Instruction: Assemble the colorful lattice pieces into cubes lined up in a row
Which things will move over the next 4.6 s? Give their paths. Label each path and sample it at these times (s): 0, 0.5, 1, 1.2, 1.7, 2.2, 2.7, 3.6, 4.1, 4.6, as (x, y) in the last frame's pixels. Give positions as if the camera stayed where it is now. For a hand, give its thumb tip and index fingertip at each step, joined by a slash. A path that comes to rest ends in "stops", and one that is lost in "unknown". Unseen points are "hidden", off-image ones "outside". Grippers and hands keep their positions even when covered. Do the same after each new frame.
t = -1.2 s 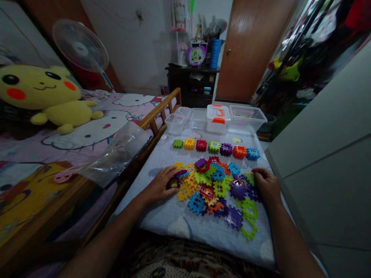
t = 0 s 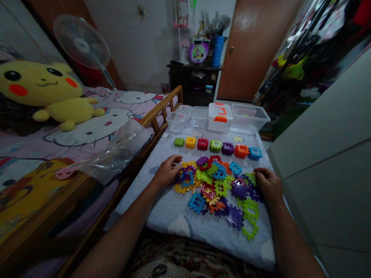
dark purple square frame piece: (178, 173) (180, 179) (177, 173) (173, 167) (174, 168) (175, 167) (175, 157) stops
purple round-hole frame piece: (166, 176) (166, 176) (166, 176) (166, 176) (166, 176) (166, 172) (171, 173) (169, 172) (165, 165) (164, 166)
left hand: (183, 166)/(183, 159) (186, 193)/(185, 167) (183, 174)/(184, 170) (180, 170)/(179, 162) (168, 166)/(170, 160) (174, 175)/(174, 167) (173, 153)/(174, 157) (173, 176)/(173, 172) (164, 162)/(167, 161) (163, 164)/(168, 162)

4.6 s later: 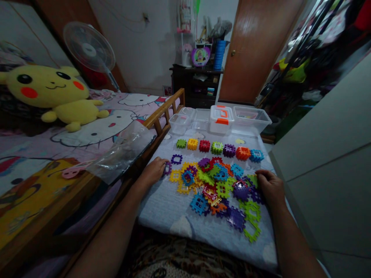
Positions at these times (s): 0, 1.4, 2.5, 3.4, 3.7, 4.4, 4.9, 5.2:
dark purple square frame piece: (176, 159) (177, 157) (171, 143) stops
blue round-hole frame piece: (188, 178) (188, 178) (188, 178) (188, 178) (188, 178) (182, 175) (182, 173) (205, 169)
left hand: (165, 165)/(170, 163) (178, 162)/(179, 155) (169, 148)/(173, 140) (170, 168)/(173, 158) (182, 182)/(184, 168) (183, 184)/(186, 168) (184, 175)/(184, 166) (203, 175)/(210, 168)

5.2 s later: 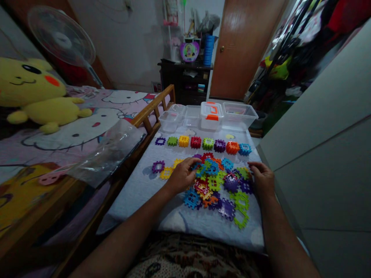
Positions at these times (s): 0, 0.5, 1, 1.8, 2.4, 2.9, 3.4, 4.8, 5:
blue round-hole frame piece: (197, 164) (207, 165) stops
blue patterned lattice piece: (227, 164) (227, 164) (227, 164) (228, 163) (227, 163) (242, 151) (247, 146) stops
left hand: (195, 171)/(201, 164) (178, 160)/(178, 155) (167, 161)/(167, 161) stops
right hand: (251, 166)/(249, 164) (217, 170)/(216, 163) (196, 173)/(200, 164) (226, 168)/(228, 159) (223, 166)/(229, 162) (237, 156)/(240, 147) (247, 152)/(244, 142) (249, 154)/(248, 144) (244, 163)/(242, 158)

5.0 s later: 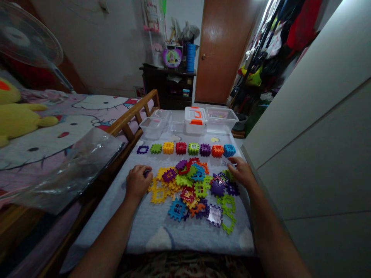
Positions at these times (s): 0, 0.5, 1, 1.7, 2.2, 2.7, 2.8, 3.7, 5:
blue round-hole frame piece: (194, 171) (194, 171) (191, 170) (187, 167) (173, 166) (165, 165) (165, 165) (169, 174) (181, 168)
blue window lattice piece: (198, 171) (198, 171) (198, 171) (194, 171) (185, 170) stops
left hand: (150, 172)/(151, 170) (155, 170)/(155, 167) (201, 183)/(203, 170) (189, 171)/(190, 165) (172, 165)/(174, 166) (166, 165)/(167, 160) (166, 165)/(166, 159) (169, 181)/(173, 166) (171, 167)/(170, 159)
right hand: (229, 165)/(227, 160) (228, 167)/(226, 164) (230, 166)/(227, 165) (230, 166)/(227, 165) (230, 166)/(228, 165) (231, 166)/(228, 164) (231, 166)/(228, 164) (231, 166)/(228, 165) (222, 166)/(220, 163)

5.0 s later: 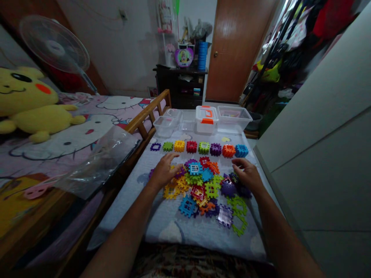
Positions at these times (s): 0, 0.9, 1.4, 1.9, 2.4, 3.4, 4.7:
blue round-hole frame piece: (192, 166) (194, 167) (196, 167) (196, 167) (222, 162) (224, 164) (244, 148)
blue window lattice piece: (195, 169) (194, 168) (197, 168) (197, 169) (223, 163) (224, 165) (244, 149)
left hand: (182, 164)/(181, 157) (159, 165)/(160, 164) stops
right hand: (233, 166)/(231, 163) (201, 175)/(196, 163) (204, 174)/(197, 163) (204, 174)/(197, 164) (228, 168)/(223, 159) (224, 170)/(224, 161) (245, 153)/(241, 145)

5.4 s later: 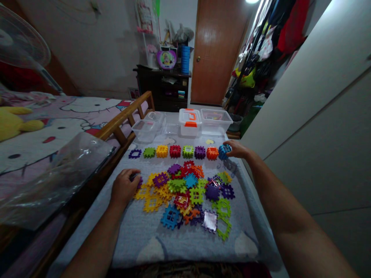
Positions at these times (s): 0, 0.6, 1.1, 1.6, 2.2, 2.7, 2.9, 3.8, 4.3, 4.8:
solid purple tile: (174, 169) (174, 169) (174, 169) (174, 169) (174, 169) (176, 167) (174, 166) (161, 178) (165, 178) (170, 179)
left hand: (138, 175)/(140, 173) (139, 175)/(139, 173) (140, 175)/(141, 173) (139, 175)/(141, 172) (168, 173)/(168, 170) (175, 175)/(172, 164) (173, 174)/(172, 162) (159, 186)/(160, 174) (160, 187)/(166, 171) (167, 189)/(171, 171)
right hand: (227, 155)/(223, 145) (227, 151)/(225, 141) (209, 174)/(206, 170) (216, 170)/(214, 166) (220, 169)/(219, 167) (220, 169)/(220, 168) (220, 169)/(220, 168) (221, 169)/(220, 168) (219, 168)/(218, 165) (173, 190)/(169, 172)

